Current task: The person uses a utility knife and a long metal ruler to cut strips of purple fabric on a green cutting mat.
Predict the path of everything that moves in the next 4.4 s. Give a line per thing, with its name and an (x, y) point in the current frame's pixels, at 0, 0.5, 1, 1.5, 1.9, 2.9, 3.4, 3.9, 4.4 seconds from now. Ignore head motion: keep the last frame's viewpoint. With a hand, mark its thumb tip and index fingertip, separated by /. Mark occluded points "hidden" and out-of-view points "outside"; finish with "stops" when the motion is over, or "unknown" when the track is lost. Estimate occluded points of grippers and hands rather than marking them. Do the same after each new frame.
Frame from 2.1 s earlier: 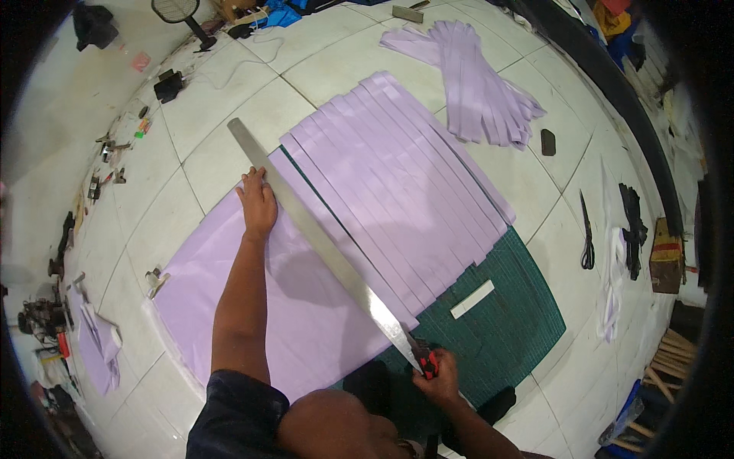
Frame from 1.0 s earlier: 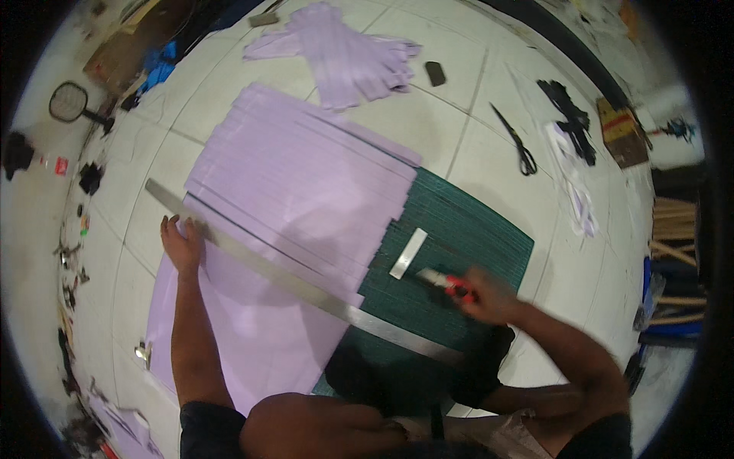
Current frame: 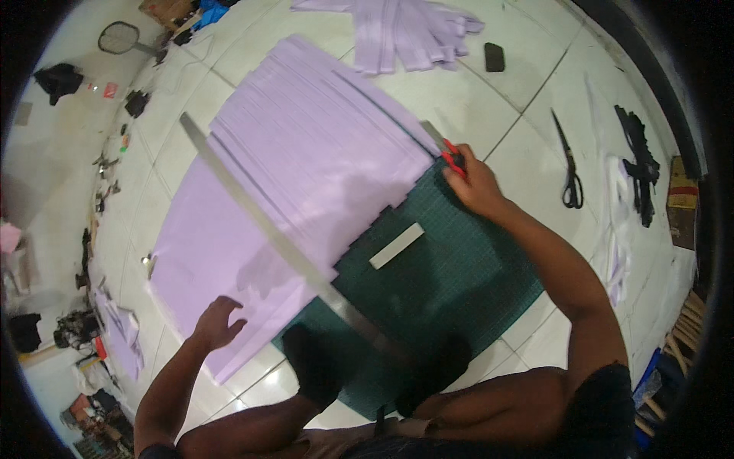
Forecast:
red utility knife: (448, 153) (498, 56) (496, 55) (541, 156) (510, 171) (543, 166) (498, 172) (492, 179) (554, 176)
small dark sharpening pad: (494, 57) (480, 55) (483, 66) (513, 137) stops
left hand: (242, 324)/(238, 308) (225, 352)/(217, 344) (251, 395)/(243, 388) (234, 354)/(228, 345) (232, 342)/(227, 331) (234, 342)/(230, 332) (240, 339)/(235, 329) (241, 337)/(237, 329) (251, 318)/(245, 309)
right hand: (444, 171)/(451, 154) (482, 73)/(502, 72) (489, 82)/(503, 69) (533, 167)/(543, 171) (510, 171)/(506, 177) (526, 163)/(523, 169) (510, 184)/(513, 163) (502, 187)/(502, 170) (564, 168)/(555, 176)

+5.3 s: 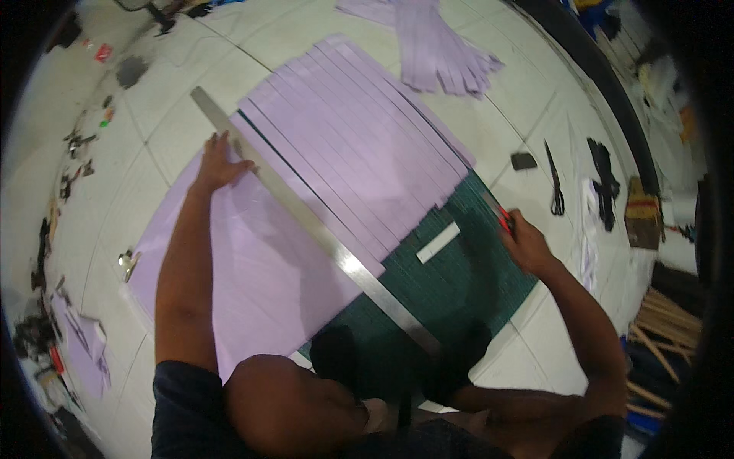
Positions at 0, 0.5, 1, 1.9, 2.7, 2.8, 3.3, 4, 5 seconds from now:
red utility knife: (502, 217) (467, 238) (451, 246) (439, 244) (294, 77) (288, 78) (290, 83) (289, 86) (454, 247)
long metal ruler: (310, 223) (321, 227) (317, 226) (312, 222) (284, 184) (283, 182) (283, 183) (289, 190) (318, 221)
small white measuring strip: (438, 242) (441, 243) (409, 261) (400, 261) (253, 104) (252, 106) (255, 107) (256, 109) (407, 261)
left hand: (258, 166)/(233, 133) (259, 175)/(241, 129) (258, 178)/(247, 130) (256, 179)/(243, 130) (246, 151)/(237, 139) (246, 151)/(237, 139) (246, 152)/(237, 140) (246, 153)/(237, 139) (260, 164)/(231, 132)
right hand: (506, 237)/(514, 221) (445, 244)/(467, 232) (427, 252)/(435, 244) (416, 251)/(425, 245) (277, 91)/(288, 90) (274, 92)/(284, 91) (277, 96)/(287, 97) (277, 99)/(288, 99) (429, 252)/(435, 247)

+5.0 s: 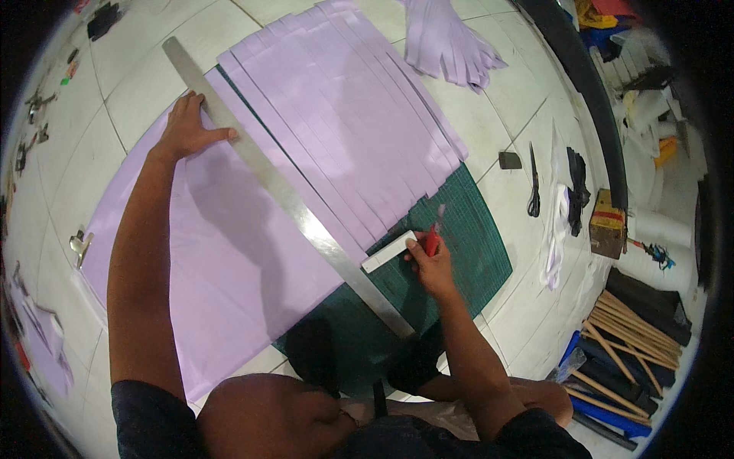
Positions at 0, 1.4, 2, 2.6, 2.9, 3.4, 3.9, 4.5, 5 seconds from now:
red utility knife: (434, 238) (417, 239) (445, 235) (264, 120) (218, 91) (215, 91) (262, 148) (385, 302) (338, 210)
long metal ruler: (287, 200) (285, 205) (267, 178) stops
small white measuring strip: (389, 251) (383, 250) (411, 244) (416, 221) stops
left hand: (227, 133)/(197, 94) (223, 146)/(196, 94) (225, 138)/(195, 97) (207, 122)/(192, 82) (212, 124)/(197, 82) (212, 122)/(207, 73) (209, 123)/(213, 76) (199, 117)/(209, 75) (209, 121)/(203, 65)
right hand: (409, 241)/(413, 235) (397, 240)/(404, 234) (429, 231)/(437, 226) (279, 143)/(285, 132) (228, 114)/(233, 106) (222, 110)/(228, 104) (275, 170)/(278, 158) (394, 319)/(400, 314) (347, 235)/(355, 221)

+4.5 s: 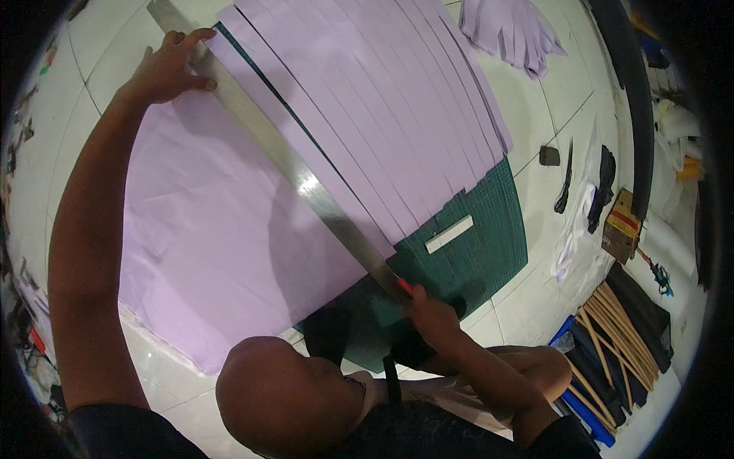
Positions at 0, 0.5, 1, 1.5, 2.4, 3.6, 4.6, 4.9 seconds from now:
red utility knife: (405, 286) (369, 201) (218, 52) (212, 52) (420, 297) (214, 49) (431, 281) (429, 283)
left hand: (201, 84)/(210, 33) (214, 89)/(201, 22) (217, 91)/(201, 21) (214, 90)/(217, 31) (203, 83)/(214, 28) (212, 91)/(216, 30) (203, 88)/(208, 30) (211, 68)/(197, 29)
right hand: (411, 304)/(418, 298) (378, 232)/(387, 215) (223, 82)/(239, 67) (229, 76)/(237, 67) (430, 316)/(435, 310) (228, 76)/(236, 63) (429, 305)/(439, 295) (424, 301)/(435, 293)

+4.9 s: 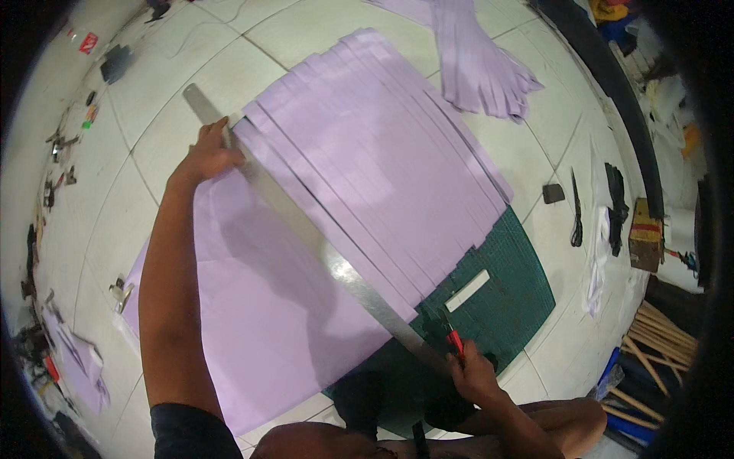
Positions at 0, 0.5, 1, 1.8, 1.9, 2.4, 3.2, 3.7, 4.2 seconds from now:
red utility knife: (455, 341) (459, 342) (456, 345) (416, 332) (413, 332) (413, 344) (410, 345) (412, 338) (498, 277)
long metal ruler: (313, 239) (313, 239) (316, 246) (311, 233) (316, 235) (309, 238) (314, 250) stops
purple fabric strip: (326, 225) (326, 232) (324, 224) (322, 210) stops
left hand: (243, 155)/(229, 119) (244, 130)/(236, 126) (244, 127)/(232, 117) (233, 175)/(221, 159) (234, 174)/(222, 158) (233, 172)/(218, 154) (251, 196)/(219, 156) (252, 208)/(218, 153) (252, 208)/(218, 152)
right hand: (452, 358)/(463, 349) (454, 363)/(464, 355) (449, 368)/(460, 359) (407, 349)/(427, 333) (403, 348)/(423, 330) (398, 357)/(416, 338) (393, 356)/(414, 337) (394, 355)/(417, 338) (482, 277)/(488, 276)

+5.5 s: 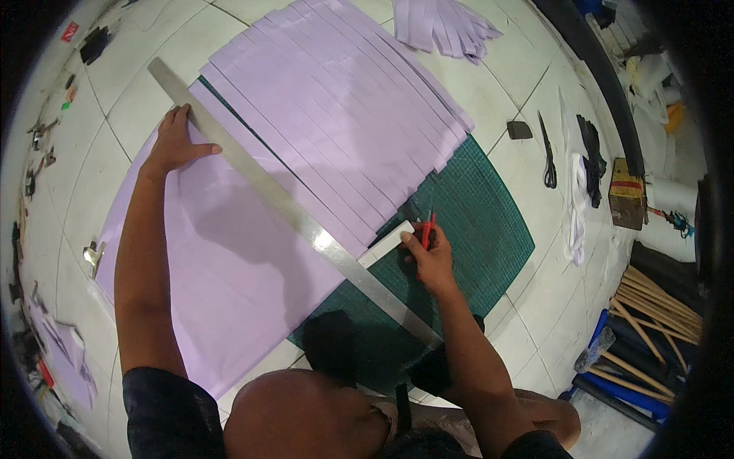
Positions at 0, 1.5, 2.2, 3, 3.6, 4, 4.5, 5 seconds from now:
red utility knife: (428, 233) (430, 204) (256, 48) (255, 49) (415, 148) (440, 231) (426, 225) (457, 219)
long metal ruler: (290, 211) (282, 192) (283, 180) (283, 182) (287, 200) stops
small white measuring strip: (385, 244) (379, 221) (222, 78) (221, 79) (358, 173) (394, 243) (385, 242) (416, 235)
left hand: (213, 151)/(185, 105) (196, 115)/(190, 107) (199, 123)/(194, 110) (200, 124)/(194, 110) (198, 118)/(191, 105) (218, 152)/(187, 103) (219, 154)/(187, 103) (223, 158)/(189, 104)
right hand: (405, 235)/(413, 226) (404, 203)/(411, 201) (240, 60)/(250, 59) (240, 62)/(250, 63) (386, 149)/(390, 148) (419, 230)/(423, 226) (405, 230)/(412, 224) (439, 221)/(447, 218)

